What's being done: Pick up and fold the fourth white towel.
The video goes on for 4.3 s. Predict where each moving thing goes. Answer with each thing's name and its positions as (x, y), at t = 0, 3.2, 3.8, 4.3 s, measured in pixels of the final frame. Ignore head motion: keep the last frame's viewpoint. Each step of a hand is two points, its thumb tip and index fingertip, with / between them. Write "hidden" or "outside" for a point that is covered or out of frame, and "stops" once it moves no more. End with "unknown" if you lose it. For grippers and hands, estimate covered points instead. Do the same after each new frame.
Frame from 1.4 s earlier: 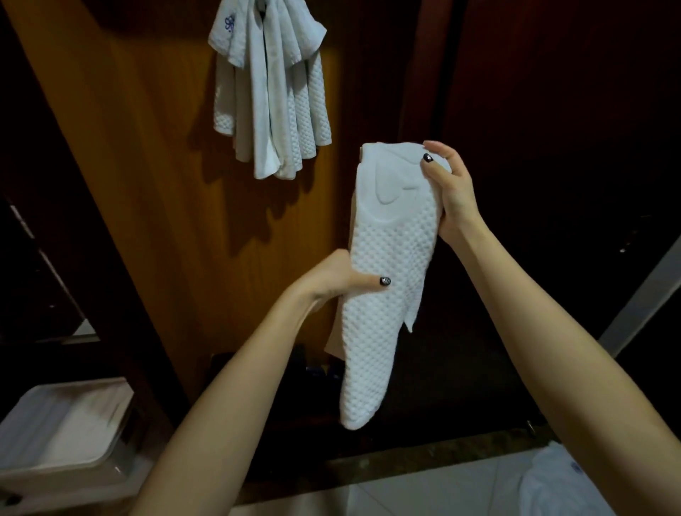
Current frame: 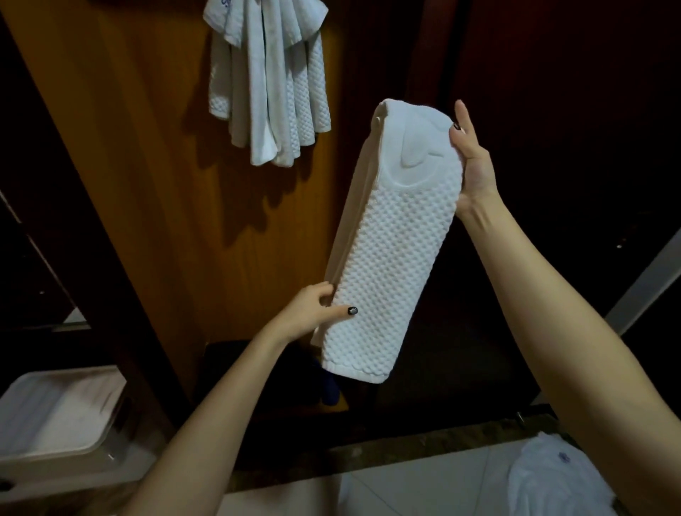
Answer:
white waffle-textured towel: (396, 234) outside outside outside
left hand: (357, 310)/(348, 305) outside outside outside
right hand: (442, 133)/(450, 114) outside outside outside

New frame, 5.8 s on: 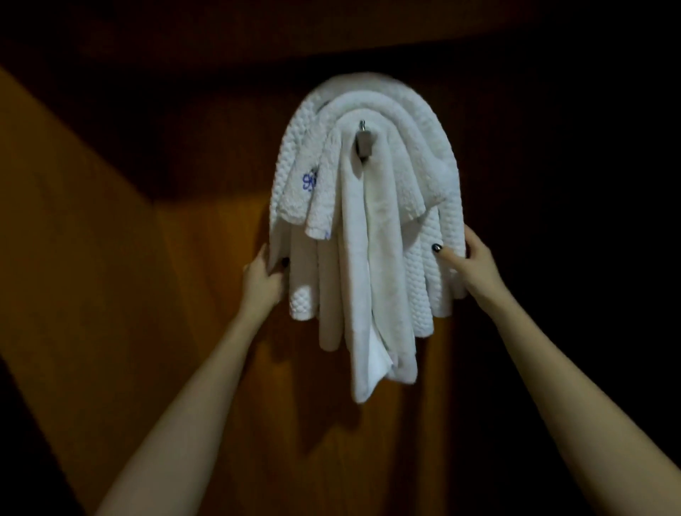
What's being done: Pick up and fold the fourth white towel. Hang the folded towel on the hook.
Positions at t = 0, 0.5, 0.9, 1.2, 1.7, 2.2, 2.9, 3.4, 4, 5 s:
white waffle-textured towel: (364, 85) (355, 83) (459, 240) stops
left hand: (286, 266)/(292, 248) (319, 286)/(330, 292) (333, 356)/(322, 327) outside/(438, 512) outside unknown
right hand: (435, 248)/(441, 220) (436, 261)/(433, 241) (443, 364)/(452, 328) outside unknown

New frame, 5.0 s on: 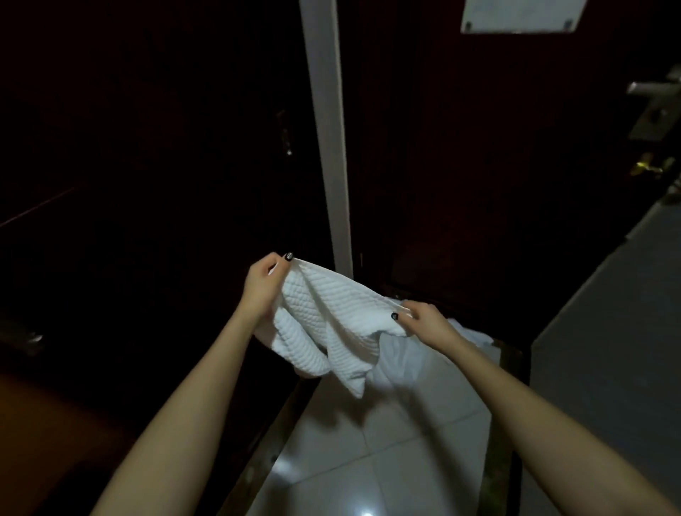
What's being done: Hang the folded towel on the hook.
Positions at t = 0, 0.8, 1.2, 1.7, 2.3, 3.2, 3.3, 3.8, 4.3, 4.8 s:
white waffle-textured towel: (332, 325) (276, 468) outside outside outside outside outside outside outside outside
left hand: (290, 257)/(284, 275) (200, 296)/(203, 329) outside outside outside outside outside unknown
right hand: (396, 317)/(405, 326) (227, 316)/(230, 318) (130, 349)/(130, 362) (15, 416)/(14, 366) outside outside outside outside outside outside

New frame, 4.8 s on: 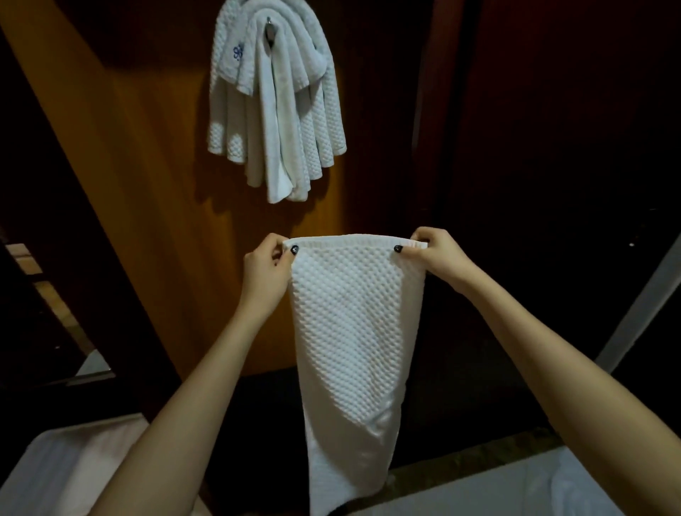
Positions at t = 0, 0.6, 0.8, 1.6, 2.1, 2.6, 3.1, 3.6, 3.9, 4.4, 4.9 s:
white waffle-textured towel: (353, 367) (375, 384) (378, 372) (359, 351) (392, 350) (384, 356) (359, 358) (379, 360) (377, 338) (355, 339) (364, 295)
left hand: (288, 248)/(292, 253) (312, 230)/(320, 228) (354, 225)/(352, 223) unknown
right hand: (396, 247)/(410, 255) (402, 262)/(405, 265) (380, 252)/(381, 254) (368, 236)/(365, 235) (384, 217)/(382, 217) (415, 206)/(402, 197) (378, 241)/(383, 230) (382, 243)/(400, 240) (390, 215)/(387, 209) (372, 176)/(375, 176) (375, 239)/(373, 209)

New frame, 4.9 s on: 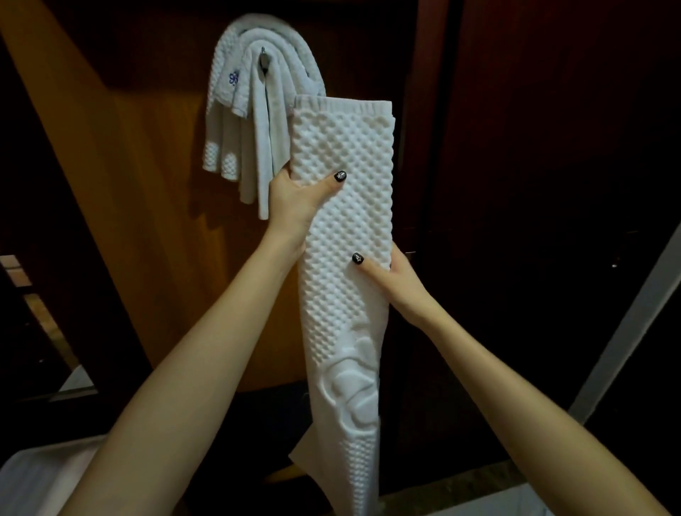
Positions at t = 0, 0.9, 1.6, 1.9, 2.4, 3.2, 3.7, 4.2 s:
white waffle-textured towel: (343, 309) (369, 319) (365, 319) (380, 321) (371, 323) (376, 327) (380, 332) (379, 326)
left hand: (339, 180)/(326, 159) (359, 226)/(359, 217) (329, 187)/(340, 194) (366, 271)/(366, 260) (355, 229)/(362, 218) (367, 266)/(351, 227) (387, 276)/(372, 259) (372, 282)/(378, 263)
right hand: (354, 255)/(353, 226) (385, 184)/(382, 199) (389, 222)/(373, 247) (384, 197)/(389, 238) (398, 240)/(382, 252) (380, 236)/(385, 266) (384, 239)/(380, 254) (397, 237)/(405, 261)

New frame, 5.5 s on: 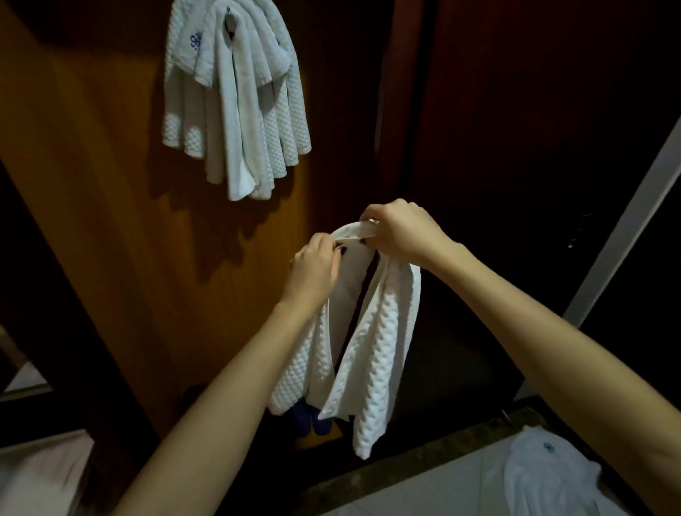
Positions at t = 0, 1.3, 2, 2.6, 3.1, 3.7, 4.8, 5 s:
white waffle-textured towel: (362, 319) (308, 277) (305, 304) (313, 292) (317, 267) (387, 280) (366, 311) (379, 304)
left hand: (338, 247)/(331, 248) (343, 192)/(348, 178) (337, 179)/(340, 171) (339, 171)/(343, 162) (324, 223)/(327, 198) (351, 308)/(354, 289) (328, 296)/(331, 284) (376, 297)/(352, 290)
right hand: (363, 231)/(362, 215) (401, 221)/(393, 212) (349, 231)/(356, 228) (372, 229)/(381, 218) (404, 187)/(409, 195) (408, 182)/(412, 193) (421, 232)/(426, 237) (409, 223)/(415, 232)

